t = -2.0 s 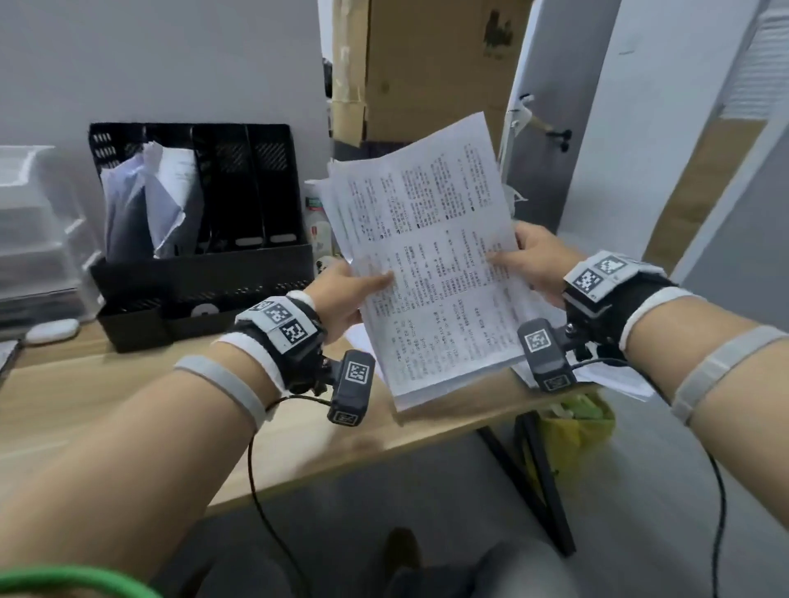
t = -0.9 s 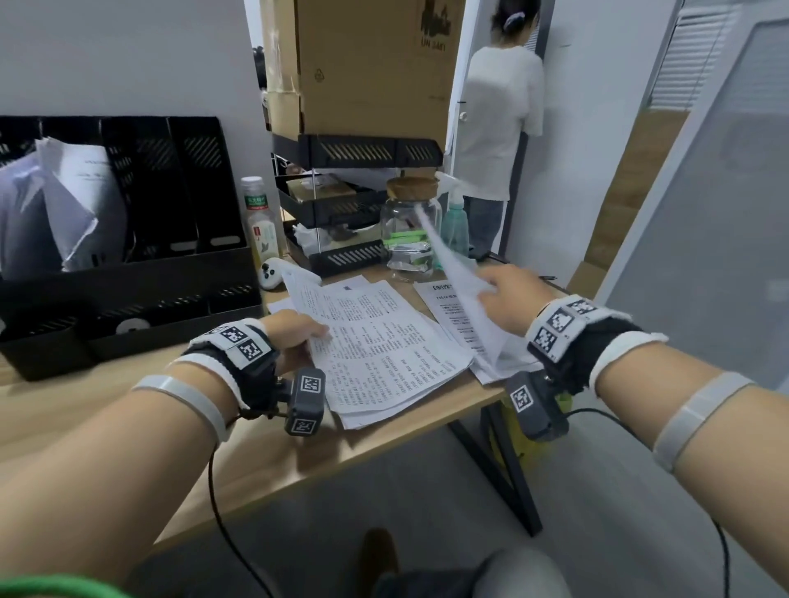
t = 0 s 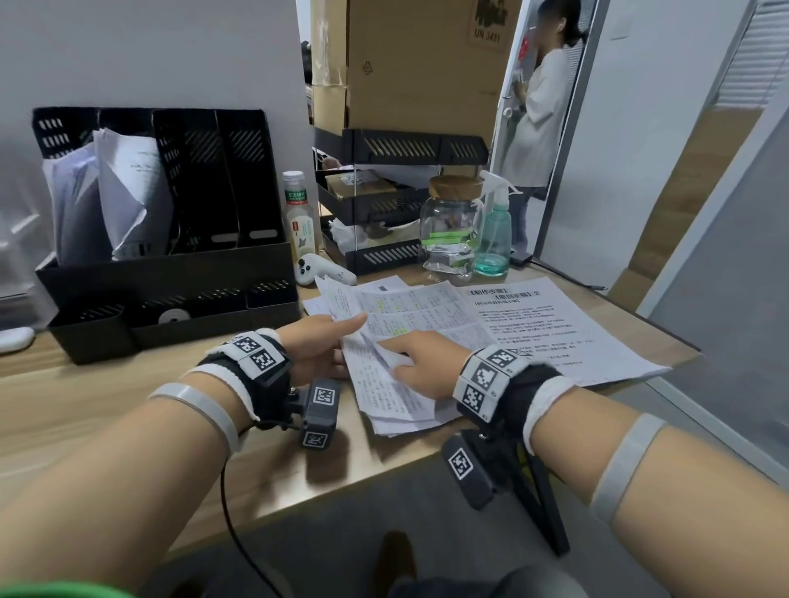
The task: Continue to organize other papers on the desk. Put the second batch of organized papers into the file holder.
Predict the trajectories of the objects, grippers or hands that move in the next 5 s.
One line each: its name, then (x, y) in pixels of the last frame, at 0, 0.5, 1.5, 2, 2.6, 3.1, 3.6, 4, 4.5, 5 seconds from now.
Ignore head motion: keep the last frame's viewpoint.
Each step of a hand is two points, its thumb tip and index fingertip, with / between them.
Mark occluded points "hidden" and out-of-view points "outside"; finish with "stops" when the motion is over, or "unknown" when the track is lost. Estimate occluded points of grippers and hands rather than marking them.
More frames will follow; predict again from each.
stack of printed text papers: (385, 376) (376, 262) (302, 224) (294, 240) (146, 107) (216, 97) (154, 112) (177, 152) (201, 195) (201, 195)
printed sheet with yellow highlights: (422, 318) (380, 262) (302, 230) (292, 239) hidden hidden hidden hidden hidden hidden
left hand: (365, 321)/(375, 334) (319, 277)/(328, 256) (232, 214)/(251, 225) (249, 250)/(259, 239) (162, 142)/(170, 138) (146, 191)/(155, 173) (152, 161)/(135, 148) (156, 194)/(160, 182) (202, 216)/(179, 220) (344, 309)/(337, 316)
right hand: (390, 367)/(378, 350) (429, 254)/(453, 230) (358, 213)/(345, 207) (336, 258)/(337, 242) (208, 232)/(178, 158) (226, 172)/(222, 145) (193, 203)/(174, 160) (179, 242)/(166, 177) (203, 237)/(203, 212) (389, 305)/(394, 291)

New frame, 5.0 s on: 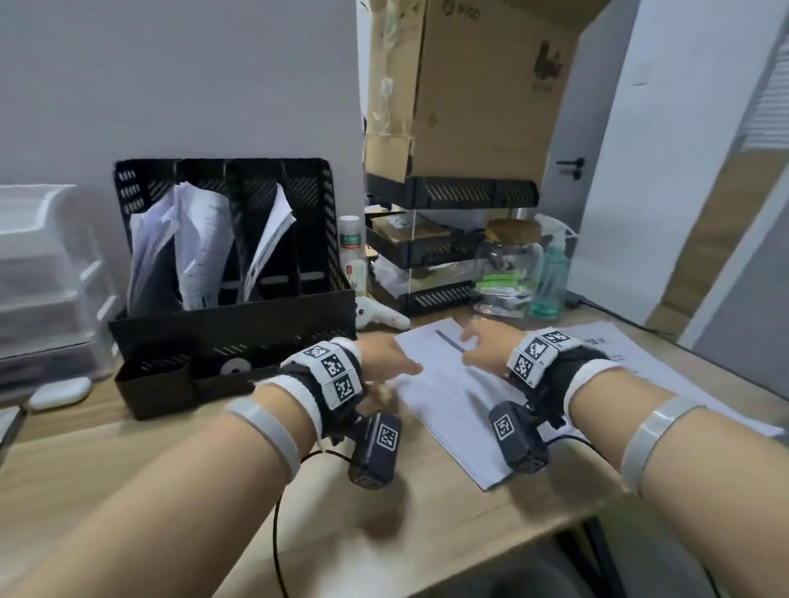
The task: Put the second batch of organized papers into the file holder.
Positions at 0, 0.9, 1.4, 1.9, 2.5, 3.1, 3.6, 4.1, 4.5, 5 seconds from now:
papers with printed grid table: (454, 395) (483, 398) (512, 407) (498, 405) (492, 413) hidden hidden hidden hidden hidden
papers with bold Chinese title: (653, 370) (608, 373) (629, 377) (642, 382) (545, 368) (494, 354) (468, 292) (400, 267) (321, 183) (344, 153)
left hand: (421, 362)/(409, 367) (434, 382)/(431, 367) (448, 389)/(455, 389) (437, 388)/(444, 384) (469, 353)/(463, 379) (447, 367)/(457, 355) (442, 293)/(439, 282) (377, 267)/(386, 268) (334, 225)/(339, 220) (303, 245)/(301, 214)
right hand: (465, 356)/(465, 340) (606, 424)/(599, 387) (665, 410)/(658, 409) (670, 479)/(641, 406) (562, 397)/(554, 413) (537, 362)/(545, 335) (519, 289)/(520, 268) (448, 294)/(484, 257) (344, 311)/(338, 219) (373, 215)/(364, 194)

